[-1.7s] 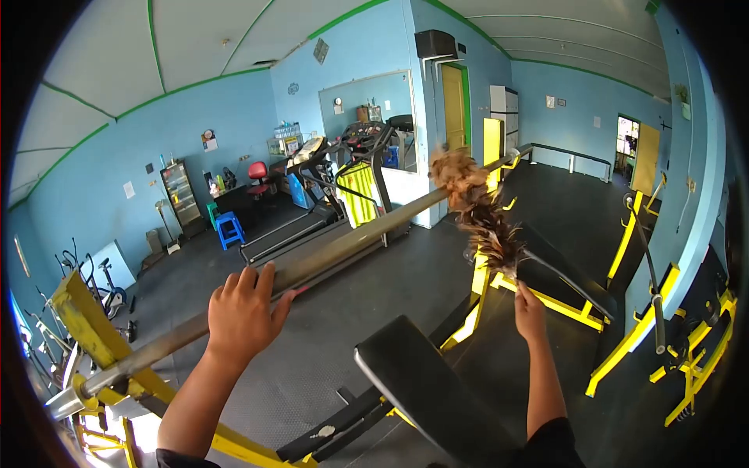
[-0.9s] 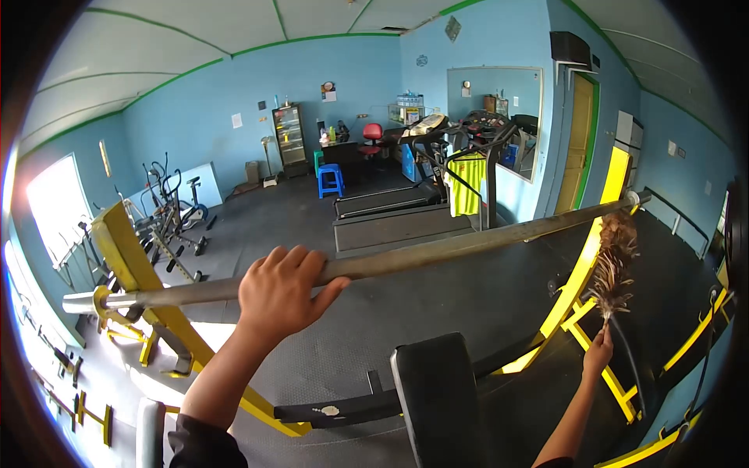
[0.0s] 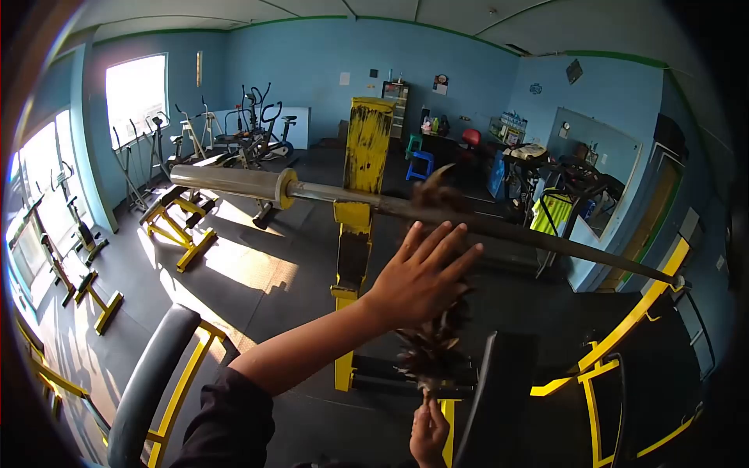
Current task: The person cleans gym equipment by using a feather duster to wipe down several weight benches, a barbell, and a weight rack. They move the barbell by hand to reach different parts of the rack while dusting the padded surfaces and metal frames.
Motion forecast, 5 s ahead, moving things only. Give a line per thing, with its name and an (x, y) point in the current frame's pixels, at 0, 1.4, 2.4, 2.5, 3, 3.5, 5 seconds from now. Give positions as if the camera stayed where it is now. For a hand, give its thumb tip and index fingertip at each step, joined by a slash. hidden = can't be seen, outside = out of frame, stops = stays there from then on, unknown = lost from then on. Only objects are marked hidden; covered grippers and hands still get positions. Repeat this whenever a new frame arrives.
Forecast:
brown feather duster: (435, 314) (684, 308) (654, 335) (642, 340) (657, 284) (670, 257) (561, 382)
left hand: (461, 288)/(480, 247) (640, 281)/(642, 266) stops
right hand: (419, 411)/(425, 397) (668, 353)/(671, 349) (627, 389)/(635, 382) (618, 394)/(627, 384) (642, 339)/(653, 322) (639, 306)/(643, 304) (557, 425)/(557, 421)

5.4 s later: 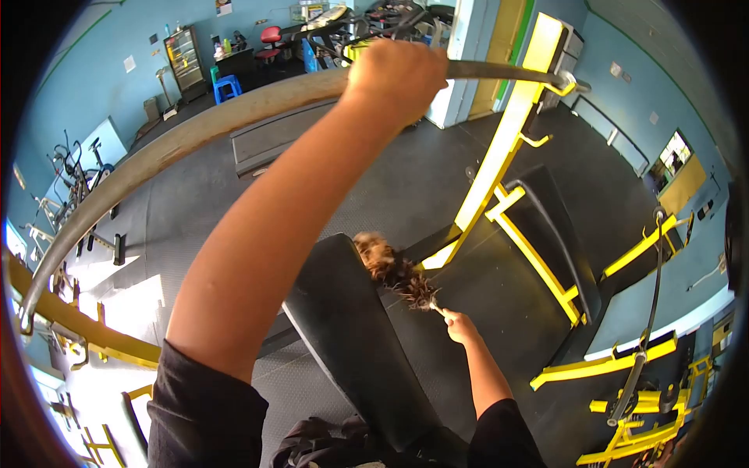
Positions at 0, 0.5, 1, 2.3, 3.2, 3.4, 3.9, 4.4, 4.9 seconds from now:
brown feather duster: (396, 271) (333, 273) (292, 314) (214, 403) (213, 395) (225, 396) (158, 383) (81, 336) (216, 391)
left hand: (438, 86)/(419, 66) (280, 364)/(270, 336) (196, 422)/(184, 404) (132, 389)/(115, 370) (141, 407)/(138, 396) (168, 429)/(164, 422) (189, 451)/(187, 447) (124, 404)/(118, 390) (92, 390)/(80, 371)
right hand: (449, 319)/(444, 311) (370, 383)/(372, 365) (289, 354)/(297, 344) (273, 427)/(280, 422) (244, 392)/(246, 389) (248, 391)/(250, 387) (196, 431)/(193, 419) (143, 438)/(138, 422) (276, 448)/(276, 447)

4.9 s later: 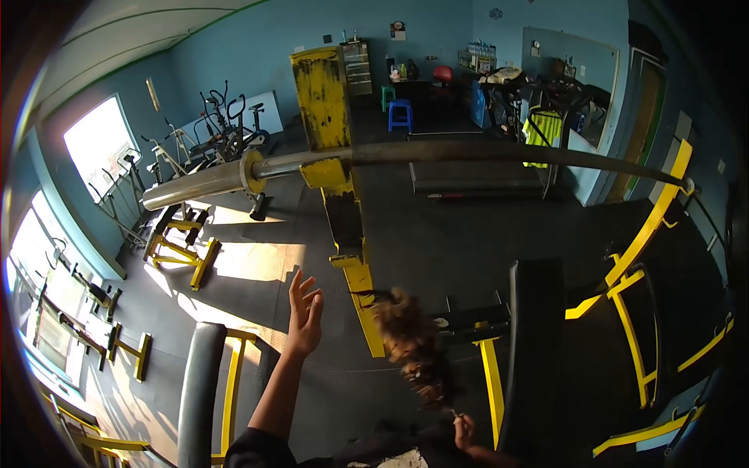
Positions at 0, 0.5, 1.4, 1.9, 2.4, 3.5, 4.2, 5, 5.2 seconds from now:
brown feather duster: (417, 353) (386, 303) (419, 385) (396, 366) (406, 359) (473, 345) (502, 384) (459, 455) (468, 446)
left hand: (319, 298)/(301, 272) (358, 260)/(356, 255) (396, 308)/(384, 302) (431, 332)/(437, 312) (432, 336)/(437, 312) (432, 336)/(439, 313) (432, 335)/(439, 314) (429, 335)/(436, 312) (437, 358)/(443, 337)
right hand: (455, 417)/(452, 417) (392, 385)/(387, 371) (439, 432)/(442, 435) (397, 406)/(397, 399) (421, 401)/(421, 393) (478, 375)/(482, 368) (473, 410)/(480, 407) outside outside

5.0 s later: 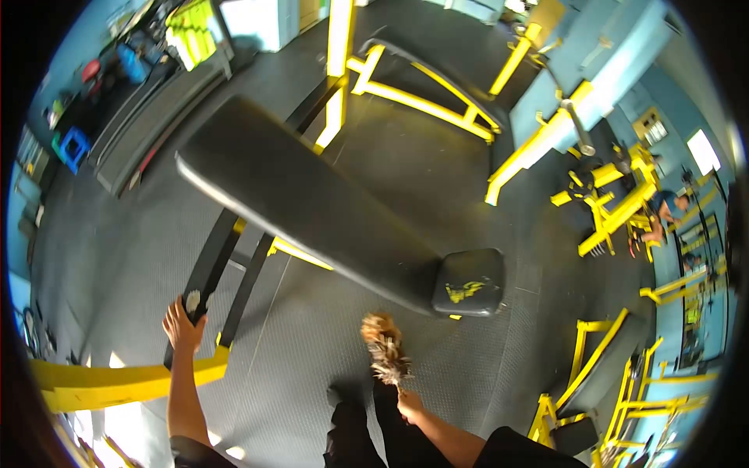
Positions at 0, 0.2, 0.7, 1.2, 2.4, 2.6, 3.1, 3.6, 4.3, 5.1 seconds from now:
brown feather duster: (386, 351) (376, 352) (509, 283) (473, 310) (379, 216) (288, 234) (264, 177) (328, 189) (415, 277) (417, 272)
left hand: (202, 320)/(177, 296) (231, 333)/(203, 313) (375, 384)/(366, 364) (409, 373)/(394, 357) (365, 364)/(353, 352) (358, 356)/(346, 343) (344, 350)/(334, 334) (317, 299)/(307, 280) (323, 205)/(310, 173) (319, 244)/(304, 217)
right hand: (400, 393)/(397, 400) (422, 412)/(420, 405) (526, 358)/(526, 337) (512, 355)/(501, 342) (390, 287)/(385, 298) (371, 281)/(366, 287) (342, 231)/(345, 244) (340, 267)/(339, 279) (407, 342)/(399, 354) (410, 333)/(400, 346)

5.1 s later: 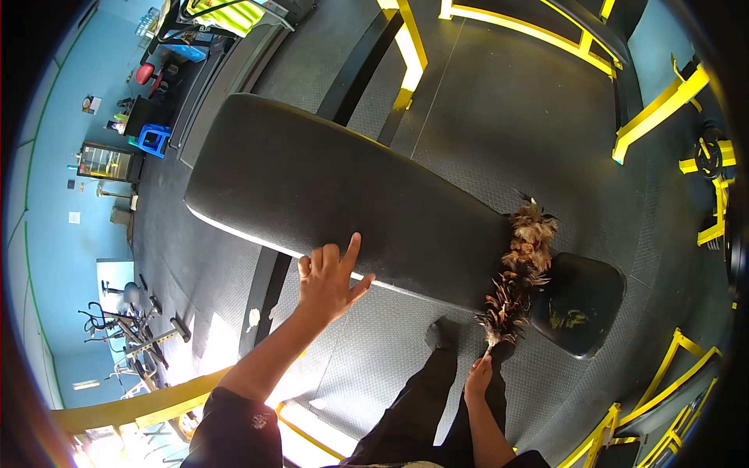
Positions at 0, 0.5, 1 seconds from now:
brown feather duster: (518, 277) (519, 273) (449, 289)
left hand: (373, 280)/(354, 241) (321, 280)/(339, 263) (379, 323)/(387, 327)
right hand: (490, 356)/(476, 367) (487, 355)/(475, 364) (468, 368)/(468, 371)

